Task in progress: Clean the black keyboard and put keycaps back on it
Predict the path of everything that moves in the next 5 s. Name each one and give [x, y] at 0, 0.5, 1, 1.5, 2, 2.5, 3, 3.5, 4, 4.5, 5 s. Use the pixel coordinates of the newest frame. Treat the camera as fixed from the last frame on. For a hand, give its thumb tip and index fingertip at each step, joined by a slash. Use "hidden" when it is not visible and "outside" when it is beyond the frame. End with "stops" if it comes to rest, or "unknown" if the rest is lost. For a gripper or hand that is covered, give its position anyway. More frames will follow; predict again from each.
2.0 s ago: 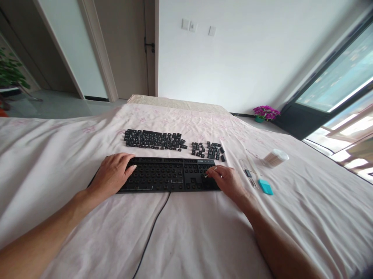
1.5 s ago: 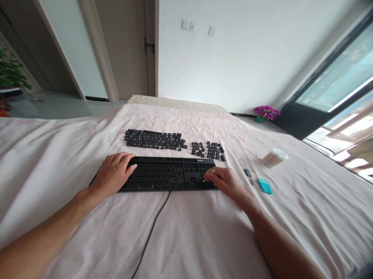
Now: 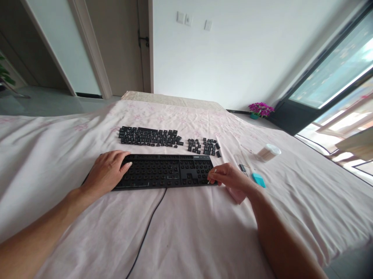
cotton swab: [210, 179] [212, 180] [213, 167] [211, 162] [212, 163] [213, 161] [213, 163] [215, 169] [211, 164] [206, 168] [201, 164]
right hand: [210, 176]/[209, 181] [212, 176]/[211, 181] [213, 164]/[210, 169] [213, 160]/[209, 163] [214, 160]/[210, 165] [216, 158]/[211, 162] [215, 159]/[213, 165] [215, 160]/[212, 169] [214, 161]/[211, 167] [209, 163]/[206, 168] [205, 164]/[200, 165]

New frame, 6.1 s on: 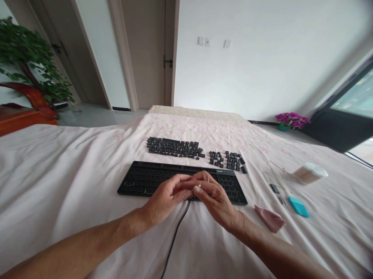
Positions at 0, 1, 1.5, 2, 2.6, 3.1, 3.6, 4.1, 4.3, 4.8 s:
cotton swab: [198, 187] [167, 175] [168, 176] [155, 175] [141, 174] [134, 172] [127, 170] [130, 167] [136, 169] [133, 169]
left hand: [191, 188]/[194, 180] [168, 174]/[167, 176] [168, 175]/[165, 177] [155, 174]/[152, 176] [141, 172]/[139, 174] [134, 169]/[133, 172] [127, 169]/[125, 172] [130, 165]/[128, 167] [135, 166]/[133, 168] [134, 166]/[132, 168]
right hand: [195, 187]/[184, 186] [196, 182]/[186, 172] [196, 182]/[186, 174] [197, 184]/[185, 175] [197, 184]/[185, 176] [196, 184]/[184, 176] [196, 184]/[183, 176] stops

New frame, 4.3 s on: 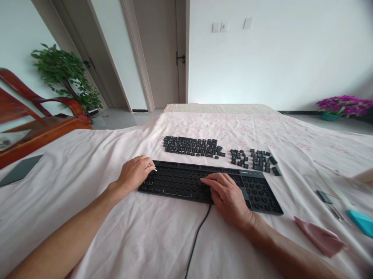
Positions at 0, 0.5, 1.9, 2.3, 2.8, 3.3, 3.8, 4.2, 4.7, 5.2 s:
cotton swab: [153, 169] [151, 169] [203, 197] [202, 193] [205, 194] stops
left hand: [153, 166]/[151, 168] [152, 166]/[150, 169] [204, 189]/[201, 203] [186, 186]/[188, 194] [158, 170]/[160, 162] [159, 169]/[160, 161] [157, 167]/[158, 163] [156, 167]/[157, 165] stops
right hand: [215, 189]/[201, 181] [215, 189]/[201, 181] [207, 200]/[202, 193] [212, 190]/[209, 193] [215, 196]/[209, 196] [211, 201]/[203, 201] [206, 196]/[204, 196] [211, 188]/[208, 193] stops

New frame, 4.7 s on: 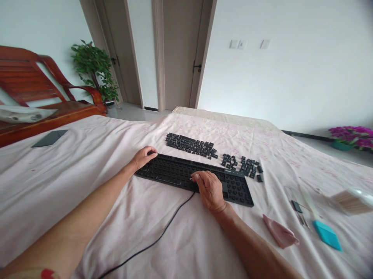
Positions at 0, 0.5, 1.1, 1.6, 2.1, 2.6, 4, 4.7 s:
cotton swab: [193, 177] [192, 178] [192, 179] [192, 182] [194, 182] [195, 179] [199, 176] [186, 160]
right hand: [196, 175]/[192, 178] [196, 176]/[192, 178] [195, 177]/[191, 179] [195, 177]/[194, 185] [199, 174]/[197, 182] [192, 178]/[193, 184] [196, 176]/[192, 179] [190, 159]/[188, 161]

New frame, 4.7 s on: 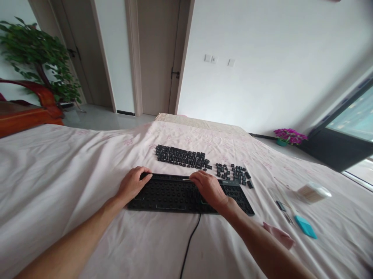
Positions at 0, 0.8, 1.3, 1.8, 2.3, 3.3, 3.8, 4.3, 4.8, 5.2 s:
cotton swab: [187, 180] [184, 182] [201, 183] [211, 184] [211, 182] [215, 203] [220, 185] [216, 185] [223, 185] [225, 185]
right hand: [192, 178]/[189, 180] [190, 181]/[191, 186] [210, 182]/[209, 188] [221, 184]/[218, 188] [216, 180]/[216, 186] [222, 204]/[223, 210] [226, 182]/[224, 186] [220, 181]/[220, 187] [228, 183]/[229, 190] [230, 182]/[230, 189]

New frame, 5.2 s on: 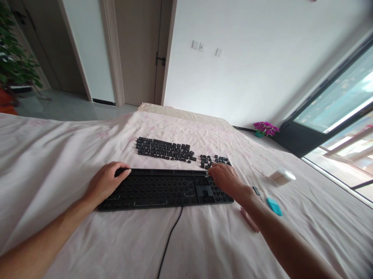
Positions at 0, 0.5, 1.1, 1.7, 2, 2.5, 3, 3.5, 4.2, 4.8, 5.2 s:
cotton swab: [208, 176] [199, 181] [206, 175] [207, 184] [201, 178] [212, 176] [215, 182] [220, 191] [213, 184] [215, 191] [218, 198]
right hand: [213, 173]/[213, 179] [204, 176]/[205, 183] [211, 175]/[211, 181] [214, 180]/[211, 185] [206, 177]/[205, 182] [219, 177]/[214, 179] [221, 182]/[218, 185] [226, 189]/[223, 192] [218, 184]/[215, 187] [222, 192]/[223, 200] [226, 198]/[223, 205]

